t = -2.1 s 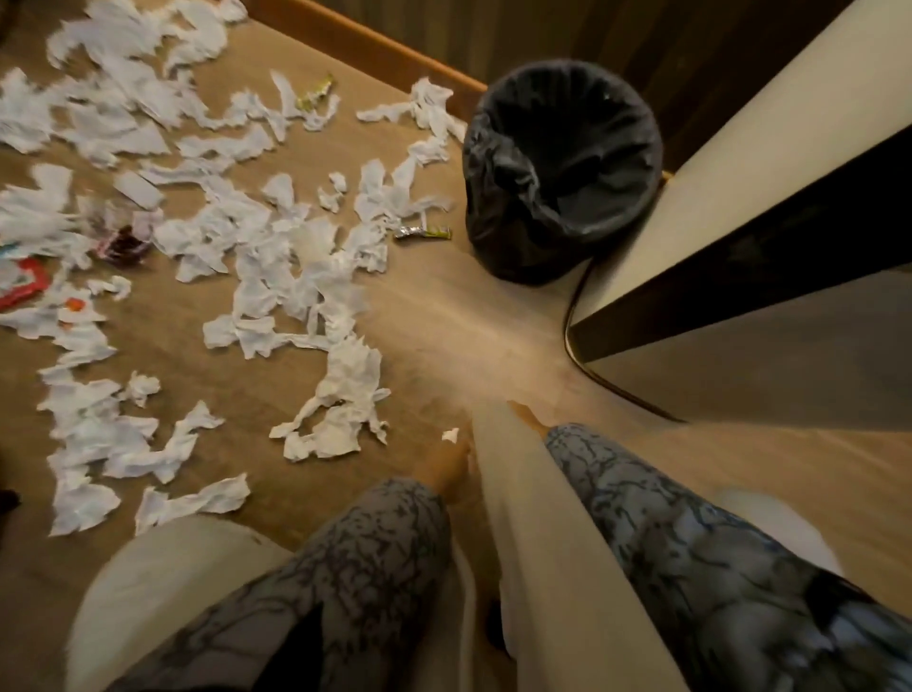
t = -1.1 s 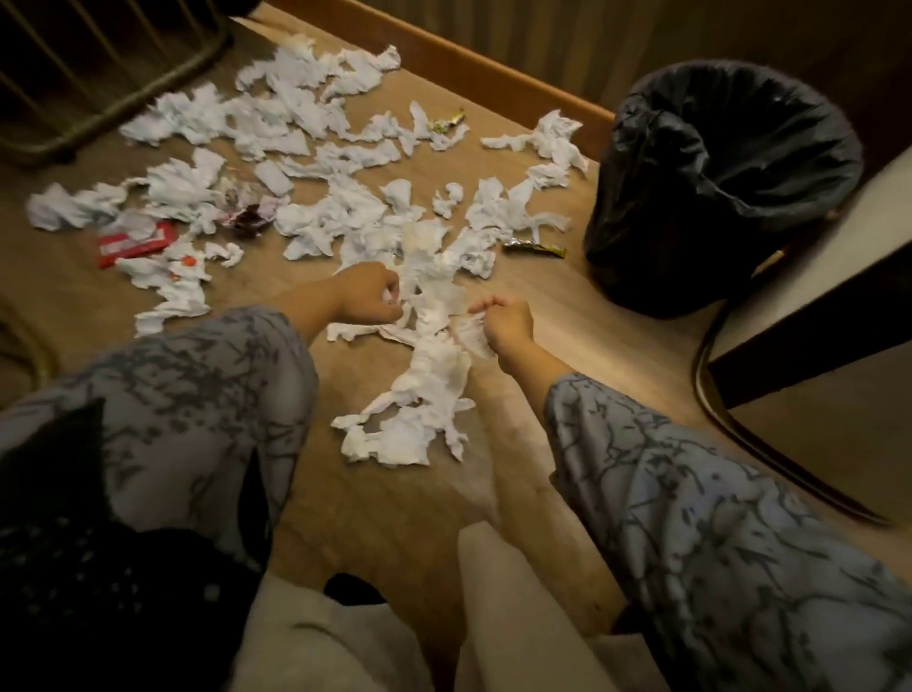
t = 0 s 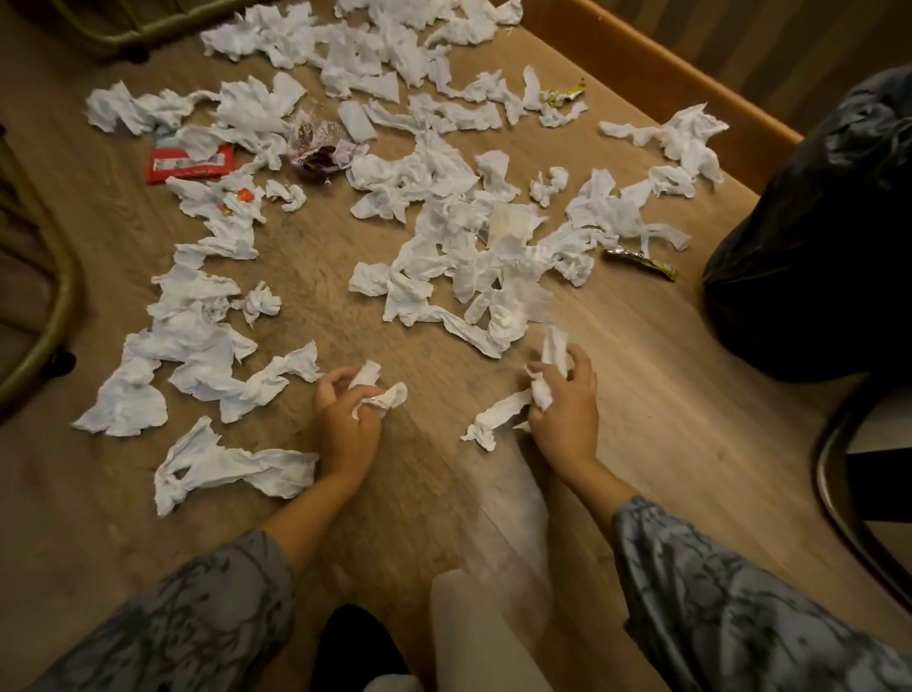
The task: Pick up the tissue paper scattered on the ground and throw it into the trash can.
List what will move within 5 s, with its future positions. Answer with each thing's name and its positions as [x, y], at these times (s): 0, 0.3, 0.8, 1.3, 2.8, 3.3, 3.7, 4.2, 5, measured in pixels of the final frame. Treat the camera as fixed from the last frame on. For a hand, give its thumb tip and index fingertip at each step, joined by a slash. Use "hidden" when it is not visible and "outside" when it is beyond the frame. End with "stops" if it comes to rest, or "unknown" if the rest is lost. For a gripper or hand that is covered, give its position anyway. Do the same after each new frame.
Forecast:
crumpled white tissue: [373, 391] [405, 426] [356, 279] outside hidden hidden hidden hidden hidden
crumpled white tissue: [530, 392] [468, 445] [433, 304] outside hidden hidden hidden hidden hidden
long white tissue: [228, 465] [228, 465] [228, 465] [228, 465] [228, 465] [228, 465] [262, 465] [87, 385] [247, 367]
twisted white tissue: [268, 382] [268, 382] [268, 382] [268, 382] [268, 382] [268, 382] [252, 397] [260, 322] [305, 345]
large crumpled white tissue: [174, 342] [174, 342] [174, 342] [174, 342] [174, 342] [174, 342] [174, 342] [174, 342] [263, 341]
left hand: [365, 406]/[382, 396] [422, 435]/[397, 433] [384, 269]/[378, 254] [368, 44]/outside [425, 155]/[429, 142] [258, 440]/[199, 409] [270, 460]/[253, 466] [120, 362]/[100, 387] [283, 379]/[253, 343]
right hand: [535, 401]/[530, 364] [445, 457]/[468, 444] [418, 308]/[421, 292] outside [455, 103]/[477, 140] [265, 395]/[247, 362] [247, 424]/[238, 402] [256, 310]/[232, 306] [307, 359]/[280, 346]

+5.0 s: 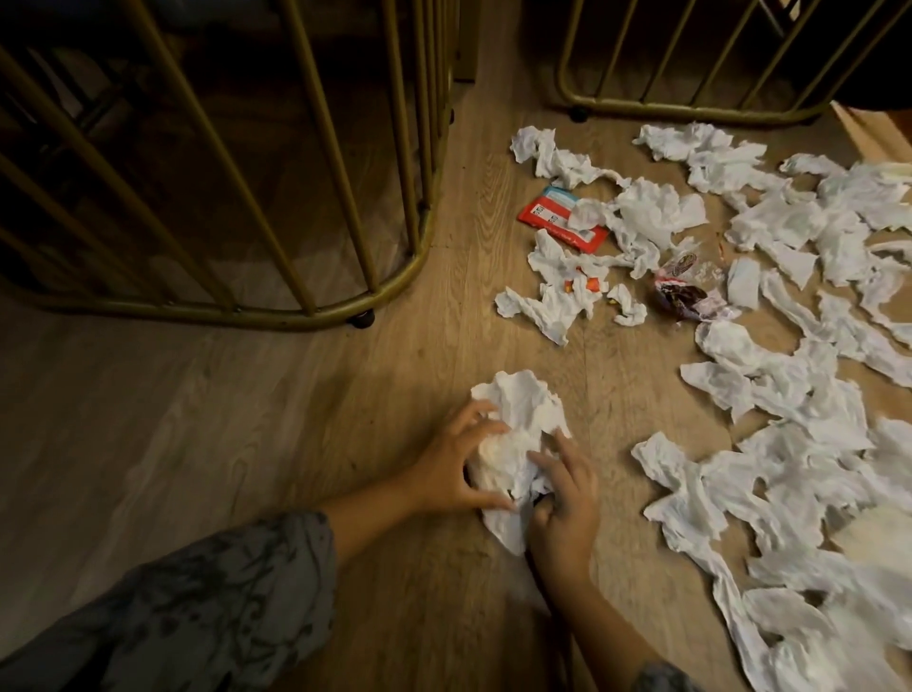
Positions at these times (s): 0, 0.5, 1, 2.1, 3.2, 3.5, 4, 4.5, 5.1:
long white tissue: [496, 459] [425, 494] [420, 529] hidden hidden hidden hidden hidden hidden
twisted white tissue: [544, 464] [571, 471] [510, 518] hidden hidden hidden hidden hidden hidden
large crumpled white tissue: [519, 435] [452, 476] [430, 532] outside hidden hidden hidden hidden hidden
white tissue strip: [684, 497] [684, 497] [684, 497] [684, 497] [684, 497] [684, 497] [684, 497] [684, 497] [728, 477]
bunch of white tissues: [826, 621] [826, 621] [826, 621] [826, 621] [826, 621] [826, 621] [826, 621] [826, 621] [898, 639]
left hand: [511, 492]/[509, 430] [441, 489]/[440, 457] [431, 521]/[429, 473] outside unknown
right hand: [546, 491]/[530, 454] [576, 472]/[579, 482] [525, 538]/[517, 515] outside unknown

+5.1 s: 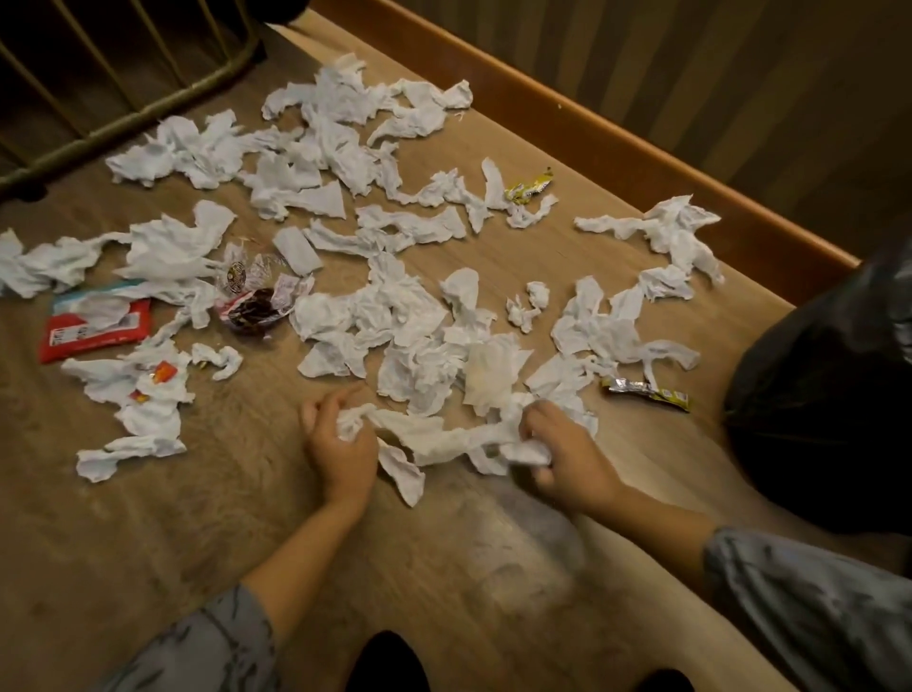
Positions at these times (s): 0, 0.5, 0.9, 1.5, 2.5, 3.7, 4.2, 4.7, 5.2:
white tissue strip: [378, 432] [446, 471] [415, 446] [398, 450] [506, 233] outside hidden hidden hidden
bunch of white tissues: [516, 445] [532, 449] [545, 444] [542, 395] [644, 207] outside hidden hidden hidden
bunch of white tissues: [356, 321] [356, 321] [356, 321] [356, 321] [356, 321] [356, 321] [356, 321] [356, 321] [392, 357]
left hand: [362, 423]/[362, 391] [490, 500]/[465, 485] [417, 468]/[428, 422] [402, 470]/[403, 447] [501, 264]/[510, 238] outside [688, 212]/[667, 148] [449, 381]/[418, 312] [433, 406]/[403, 413]
right hand: [524, 459]/[525, 443] [529, 474]/[559, 462] [547, 459]/[531, 430] [543, 416]/[538, 385] [623, 187]/[607, 187] outside [908, 97]/[879, 116] [505, 378]/[510, 305] [484, 425]/[501, 429]

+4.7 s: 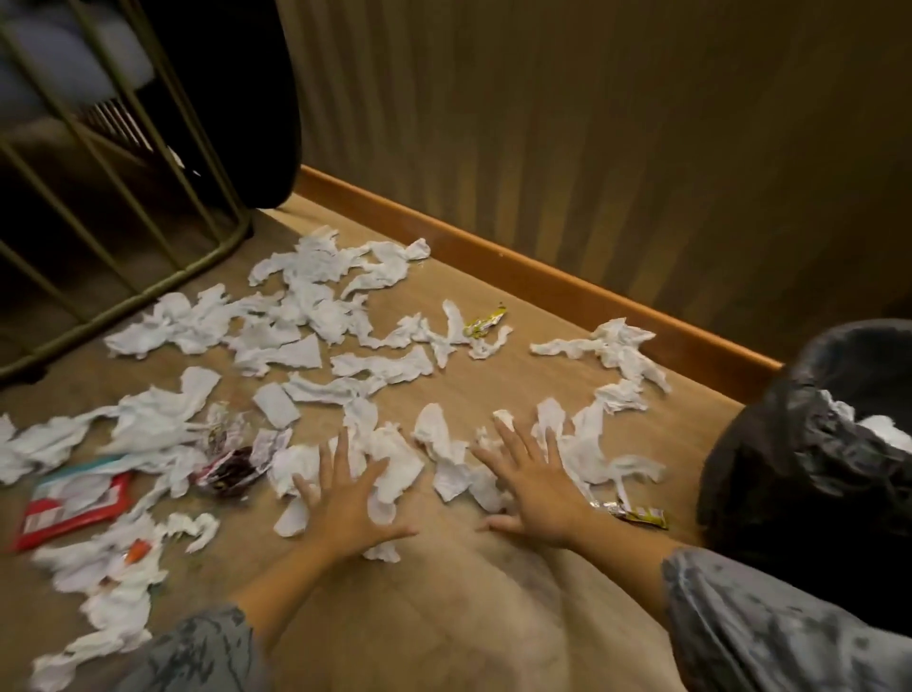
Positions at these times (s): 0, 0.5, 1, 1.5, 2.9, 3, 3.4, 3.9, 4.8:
bunch of white tissues: [356, 471] [365, 512] [397, 514] [384, 546] [462, 361] [525, 343] [873, 361] outside hidden
crumpled white tissue: [492, 485] [514, 523] [494, 535] [501, 592] [573, 365] [638, 343] outside outside hidden
left hand: [422, 529]/[390, 456] [410, 556]/[380, 568] [375, 491]/[395, 461] [367, 545]/[350, 538] [481, 372]/[479, 361] [563, 355]/[548, 334] outside outside [475, 499]/[461, 434]
right hand: [477, 519]/[474, 443] [463, 572]/[481, 575] [497, 485]/[483, 478] [495, 593]/[489, 585] [565, 371]/[552, 351] [609, 338]/[610, 327] outside outside [566, 472]/[599, 433]

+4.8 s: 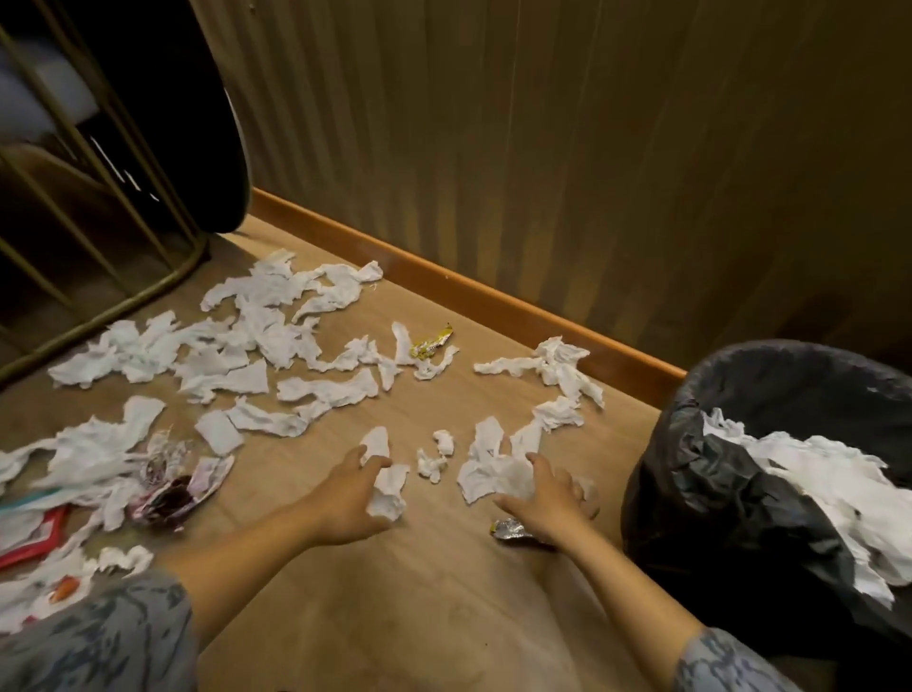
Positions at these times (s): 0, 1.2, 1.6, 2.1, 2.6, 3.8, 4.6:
small white tissue: [383, 478] [423, 461] [474, 356] [762, 357] hidden hidden hidden
ragged white tissue: [499, 467] [488, 492] [543, 384] outside hidden hidden hidden
silver and gold wrapper: [516, 531] [487, 501] [538, 395] outside hidden hidden hidden
yellow candy wrapper: [432, 342] [432, 342] [432, 342] [432, 342] [432, 342] [432, 342] [445, 403]
twisted white tissue: [553, 364] [553, 364] [553, 364] [553, 364] [553, 364] [553, 364] [518, 428]
left hand: [398, 523]/[391, 457] [434, 449]/[441, 439] [467, 330]/[484, 354] [773, 355]/[808, 350] [645, 340]/[668, 310] [459, 363]/[427, 343] [447, 407]/[436, 376]
right hand: [489, 493]/[527, 452] [481, 503]/[485, 458] [519, 389]/[534, 394] [888, 325]/[866, 379] [810, 347]/[852, 338] [494, 367]/[552, 347] [529, 441]/[517, 428]

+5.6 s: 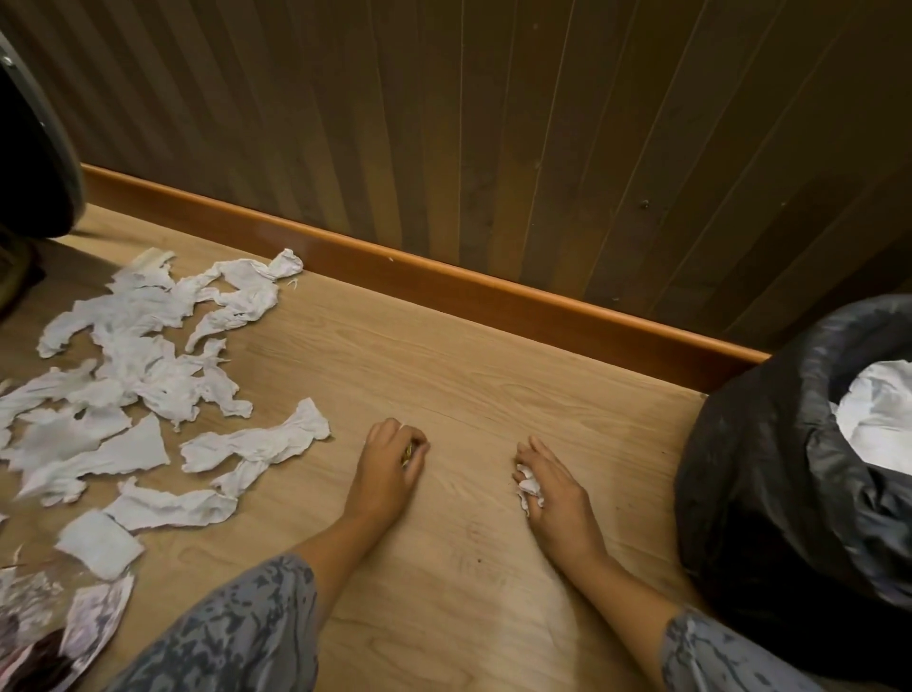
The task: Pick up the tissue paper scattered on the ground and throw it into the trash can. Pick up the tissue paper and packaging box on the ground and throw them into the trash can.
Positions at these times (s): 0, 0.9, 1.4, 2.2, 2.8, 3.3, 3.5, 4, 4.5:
yellow candy wrapper: [410, 451] [776, 293] outside hidden hidden hidden hidden hidden hidden
twisted white tissue: [529, 488] outside outside hidden hidden hidden hidden hidden hidden
clear and maroon plastic wrapper: [54, 635] [54, 635] [54, 635] [54, 635] [54, 635] [54, 635] [54, 635] [90, 650] [109, 630]
folded white tissue: [100, 544] [100, 544] [100, 544] [100, 544] [100, 544] [100, 544] [100, 544] [117, 608] [121, 585]
left hand: [425, 447]/[421, 443] [883, 260]/[828, 272] outside outside outside outside outside outside outside
right hand: [530, 494]/[516, 453] outside outside [61, 446]/[102, 424] outside outside outside outside outside/[15, 638]

